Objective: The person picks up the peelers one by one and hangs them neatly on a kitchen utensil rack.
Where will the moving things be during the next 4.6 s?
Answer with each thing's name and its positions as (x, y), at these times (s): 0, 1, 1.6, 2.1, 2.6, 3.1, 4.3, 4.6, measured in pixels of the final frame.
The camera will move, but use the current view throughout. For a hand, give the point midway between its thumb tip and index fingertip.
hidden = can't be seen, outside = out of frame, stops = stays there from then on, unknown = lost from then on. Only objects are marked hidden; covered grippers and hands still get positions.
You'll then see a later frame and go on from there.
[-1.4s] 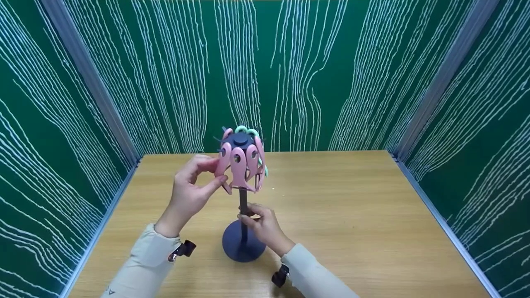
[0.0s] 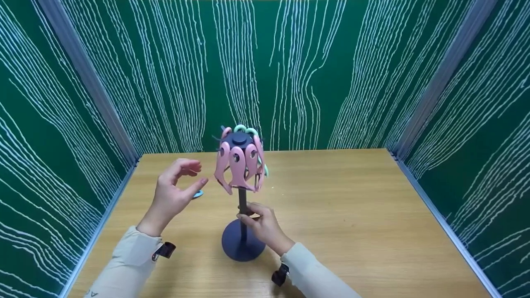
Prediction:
blue peeler: (196, 195) (196, 195) (196, 195) (196, 195) (196, 195) (190, 196) (191, 204) (192, 205)
left hand: (215, 171) (202, 168) (197, 169) (197, 179) (197, 188) (199, 195) (199, 204) (200, 205)

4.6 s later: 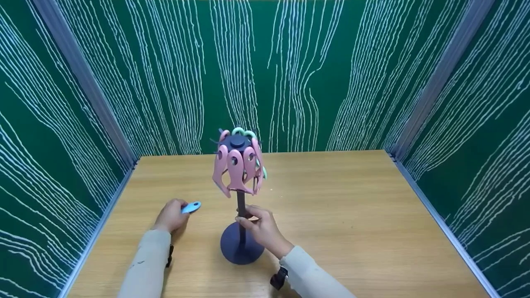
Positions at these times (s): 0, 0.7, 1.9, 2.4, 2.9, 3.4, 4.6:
blue peeler: (190, 209) (190, 197) (193, 188) (195, 184) (195, 177) (193, 168) (193, 149)
left hand: (198, 208) (201, 196) (206, 187) (208, 184) (208, 176) (207, 167) (206, 148)

